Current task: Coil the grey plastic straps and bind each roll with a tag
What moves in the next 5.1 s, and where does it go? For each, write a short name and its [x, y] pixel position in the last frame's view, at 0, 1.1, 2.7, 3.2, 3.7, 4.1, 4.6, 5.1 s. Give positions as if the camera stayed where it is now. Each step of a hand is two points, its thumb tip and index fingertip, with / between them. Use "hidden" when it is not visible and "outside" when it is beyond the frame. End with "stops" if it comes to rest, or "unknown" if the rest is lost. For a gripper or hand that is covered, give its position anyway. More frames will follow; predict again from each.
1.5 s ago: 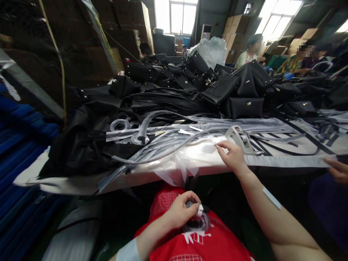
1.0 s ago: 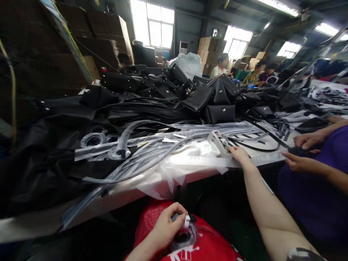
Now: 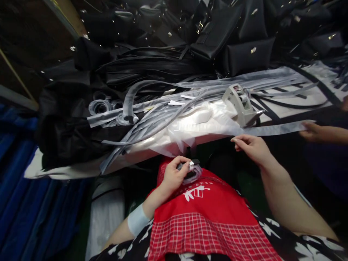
coiled grey strap with white tag: [191, 172] [190, 160] [144, 134] [66, 113] stops
grey plastic-sleeved strap: [147, 83] [147, 83] [147, 83] [147, 83] [147, 83] [144, 85] [180, 112] [202, 122]
left hand: [190, 163]/[190, 164] [188, 155]/[188, 155] [133, 137]/[130, 130] [148, 123]/[146, 116] [140, 124]/[140, 120] [131, 114]/[129, 111] [142, 154]/[147, 161] [161, 166]/[171, 164]
right hand: [233, 140]/[232, 142] [190, 160]/[193, 165] unknown

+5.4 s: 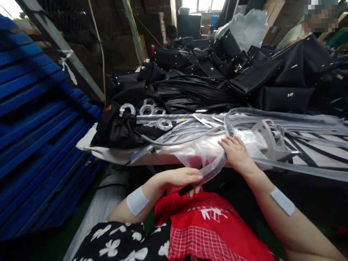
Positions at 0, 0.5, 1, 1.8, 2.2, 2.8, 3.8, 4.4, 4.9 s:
grey plastic-sleeved strap: [227, 141] [223, 145] [231, 190] [211, 184] [221, 172] [221, 170] [221, 166] [209, 160] [220, 170]
right hand: [225, 148]/[218, 143] [278, 124]/[273, 122] [275, 179]/[281, 188] [212, 180]/[220, 190] [217, 173]/[205, 174] [212, 171]/[207, 170] [230, 187]/[222, 197] [208, 193]/[205, 201] [221, 176]/[214, 163]

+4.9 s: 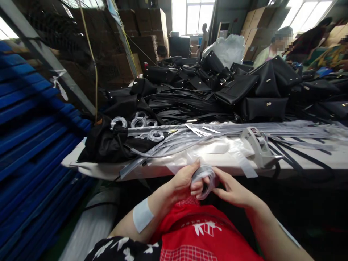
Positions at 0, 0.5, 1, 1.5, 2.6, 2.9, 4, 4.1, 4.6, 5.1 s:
grey plastic-sleeved strap: [203, 181] [201, 172] [197, 177] [178, 149] [202, 184] [207, 171] [200, 210] [198, 206] [196, 208] [195, 208]
white paper tag: hidden hidden hidden hidden hidden hidden hidden hidden [196, 133] [198, 152]
left hand: [201, 160]/[210, 183] [190, 164]/[181, 166] [194, 166]/[193, 188] [168, 135]/[181, 139] [205, 171]/[203, 192] [200, 157]/[210, 170] [197, 193]/[201, 200] [199, 197]/[203, 200] [195, 193]/[201, 196] [196, 194]/[201, 196]
right hand: [209, 186]/[203, 173] [240, 204]/[235, 213] [216, 177]/[215, 184] [197, 194]/[197, 201] [215, 174]/[213, 196] [210, 174]/[206, 178] [201, 213]/[206, 216] [198, 211]/[202, 215] [196, 139]/[197, 144] [195, 137]/[197, 134]

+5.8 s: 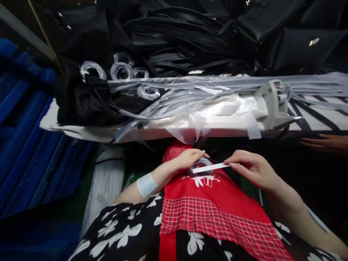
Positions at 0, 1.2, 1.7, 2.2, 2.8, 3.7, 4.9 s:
grey plastic-sleeved strap: [201, 166] hidden [205, 169] [210, 170] [211, 167] [215, 171] [221, 154]
white paper tag: [210, 167] hidden [213, 168] [217, 169] [217, 162] [220, 166] [229, 148]
left hand: [206, 151]/[209, 158] [211, 150]/[209, 157] [214, 153]/[212, 160] [214, 164]/[214, 166] [216, 166]/[215, 164] [220, 170]/[216, 161] [232, 147]/[221, 145]
right hand: [230, 164]/[224, 165] [240, 143]/[234, 148] [223, 161]/[220, 163] [216, 159]/[215, 154] [212, 157]/[211, 161] [218, 165]/[215, 165] [303, 108]/[297, 113]

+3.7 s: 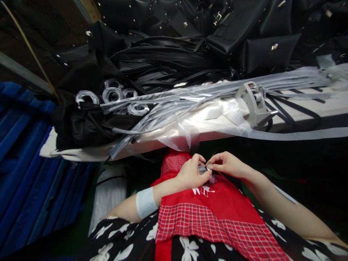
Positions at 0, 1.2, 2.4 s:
grey plastic-sleeved strap: [206, 174] [207, 156] [208, 145]
white paper tag: [208, 168] [210, 150] [210, 143]
left hand: [210, 172]/[206, 164] [215, 148]/[208, 148] [213, 143]/[209, 139]
right hand: [208, 168]/[206, 168] [275, 103]/[272, 108] [223, 145]/[224, 149]

